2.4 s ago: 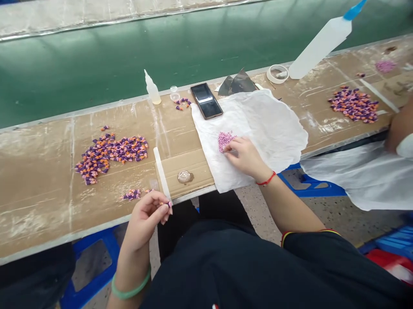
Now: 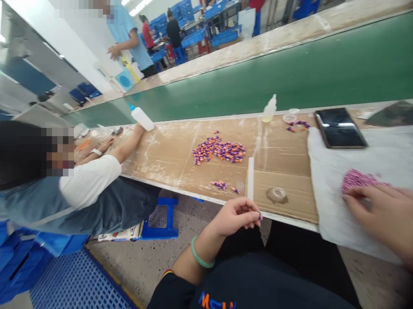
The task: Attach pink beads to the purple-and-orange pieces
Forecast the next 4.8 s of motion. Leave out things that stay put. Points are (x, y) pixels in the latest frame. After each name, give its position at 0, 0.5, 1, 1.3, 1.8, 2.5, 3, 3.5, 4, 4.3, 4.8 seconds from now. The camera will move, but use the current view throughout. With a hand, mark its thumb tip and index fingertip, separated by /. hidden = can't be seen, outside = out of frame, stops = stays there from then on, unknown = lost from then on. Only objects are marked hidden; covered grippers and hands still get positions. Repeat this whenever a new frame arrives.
purple-and-orange piece: (259, 218) (262, 215) (263, 211) (272, 214) (311, 222) (306, 218) (309, 221) (308, 220) (294, 214) (286, 210) (264, 207)
pink bead: hidden hidden hidden hidden (318, 214) (315, 212) (315, 215) (316, 213) (317, 218) (310, 210) hidden
left hand: (265, 214)/(256, 217) (264, 211)/(257, 215) (271, 217)/(263, 213) (279, 218)/(275, 219) (315, 221)/(310, 228) (312, 215)/(303, 219) (315, 217)/(305, 222) (311, 212)/(303, 221) (308, 215)/(313, 228) (287, 208)/(290, 214) (270, 210)/(267, 210)
right hand: (340, 192)/(347, 201) (356, 196)/(353, 198) (342, 195)/(338, 197) (334, 199)/(336, 206) (323, 215)/(326, 228) (320, 214)/(324, 221) (319, 216)/(327, 228) (327, 217)/(325, 225) (321, 220)/(326, 228) (315, 208)/(322, 218) (284, 189)/(289, 194)

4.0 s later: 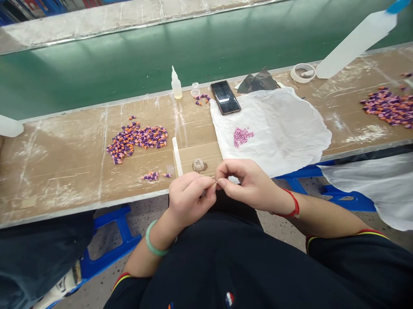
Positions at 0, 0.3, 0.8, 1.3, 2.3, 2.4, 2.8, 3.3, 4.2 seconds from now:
purple-and-orange piece: (204, 184) (198, 183) (189, 184) (184, 180) (197, 190) (196, 190) (195, 187) (192, 185) hidden
pink bead: (216, 181) (212, 176) hidden hidden (203, 184) (203, 184) (200, 183) (196, 183) hidden
left hand: (210, 181)/(215, 191) (199, 181)/(202, 185) (195, 185)/(194, 186) (192, 182)/(189, 180) (204, 194)/(198, 186) (204, 194)/(198, 186) (201, 192)/(195, 185) (194, 186)/(196, 184) (158, 150)/(163, 148)
right hand: (219, 181)/(222, 187) (214, 173)/(219, 179) (202, 161)/(206, 164) (203, 161)/(206, 163) (208, 186)/(212, 191) (208, 186)/(212, 191) (207, 186)/(207, 192) (211, 172)/(200, 171) (235, 152)/(232, 155)

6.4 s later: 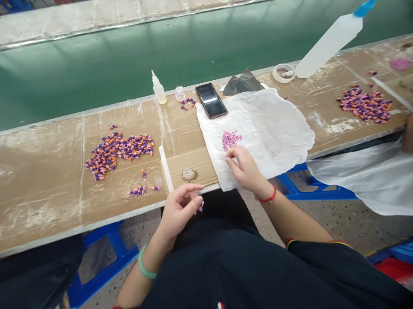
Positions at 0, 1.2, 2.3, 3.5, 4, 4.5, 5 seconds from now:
purple-and-orange piece: (201, 205) (207, 197) (207, 200) (202, 198) (181, 197) (179, 193) (174, 192)
pink bead: (226, 156) hidden (207, 192) (202, 196) (194, 181) (189, 181) (184, 180)
left hand: (204, 197)/(204, 189) (210, 188)/(203, 192) (210, 194)/(205, 200) (198, 199)/(204, 208) (183, 196)/(183, 198) (183, 196)/(183, 195) (178, 195)/(174, 194)
right hand: (225, 159)/(226, 165) (208, 190)/(209, 194) (209, 195)/(213, 198) (202, 200)/(206, 200) (197, 180)/(202, 185) (189, 172)/(195, 173) (185, 178)/(192, 181)

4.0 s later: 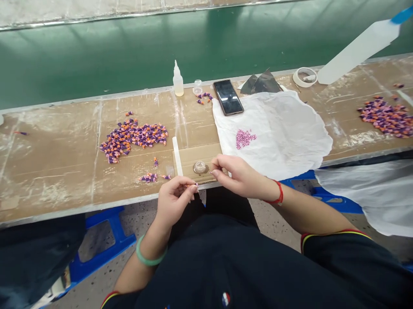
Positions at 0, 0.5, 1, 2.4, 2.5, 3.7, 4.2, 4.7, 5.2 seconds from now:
purple-and-orange piece: (195, 185) (191, 182) (190, 180) (203, 182) (198, 184) hidden hidden hidden hidden
purple-and-orange piece: hidden hidden hidden hidden hidden hidden (174, 160) (193, 178) (194, 179)
pink bead: (210, 172) (205, 170) (200, 169) (206, 182) (204, 184) hidden hidden hidden hidden
left hand: (197, 185)/(196, 187) (195, 186)/(195, 185) (194, 183)/(189, 181) (207, 186)/(200, 184) (202, 186)/(195, 184) (148, 141)/(147, 140) (175, 163)/(172, 161) (193, 178)/(191, 180) (193, 180)/(192, 182)
right hand: (213, 171)/(218, 176) (202, 164)/(207, 165) (201, 168)/(208, 171) (208, 183)/(211, 189) (212, 181)/(210, 185) (259, 145)/(256, 147) (245, 150)/(242, 152) (246, 152)/(244, 155) (243, 153)/(242, 157)

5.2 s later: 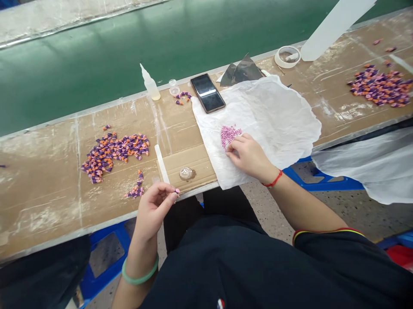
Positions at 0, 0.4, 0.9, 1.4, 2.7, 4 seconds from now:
purple-and-orange piece: (177, 191) (202, 196) (215, 190) (214, 193) (209, 195) (170, 193)
pink bead: hidden (224, 162) (215, 182) (213, 186) (211, 191) hidden
left hand: (176, 192)/(175, 194) (200, 191)/(203, 195) (215, 185)/(216, 192) (215, 188)/(214, 195) (204, 193)/(206, 202) (175, 197)/(173, 193)
right hand: (229, 152)/(229, 156) (226, 161)/(228, 166) (220, 180)/(220, 190) (218, 187)/(219, 195) (213, 192)/(216, 198) (184, 174)/(191, 176)

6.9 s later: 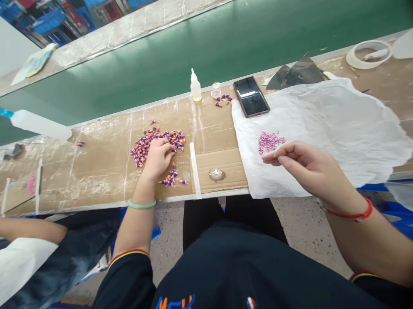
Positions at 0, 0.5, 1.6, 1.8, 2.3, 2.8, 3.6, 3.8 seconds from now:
purple-and-orange piece: hidden (192, 171) (245, 198) (246, 206) (246, 212) (235, 194) (224, 196) (214, 195)
pink bead: hidden hidden (254, 182) (249, 186) (243, 187) (237, 187) (237, 191) (224, 174)
left hand: (172, 152)/(173, 153) (194, 172)/(192, 169) (251, 192)/(248, 187) (252, 200)/(252, 187) (261, 208)/(248, 206) (235, 189)/(235, 197) (232, 196)/(224, 193) (220, 197)/(214, 194)
right hand: (275, 158)/(273, 160) (275, 158)/(271, 161) (254, 181)/(258, 188) (251, 183)/(255, 190) (253, 191)/(245, 203) (240, 187)/(238, 189) (239, 189)/(243, 196) (229, 175)/(232, 181)

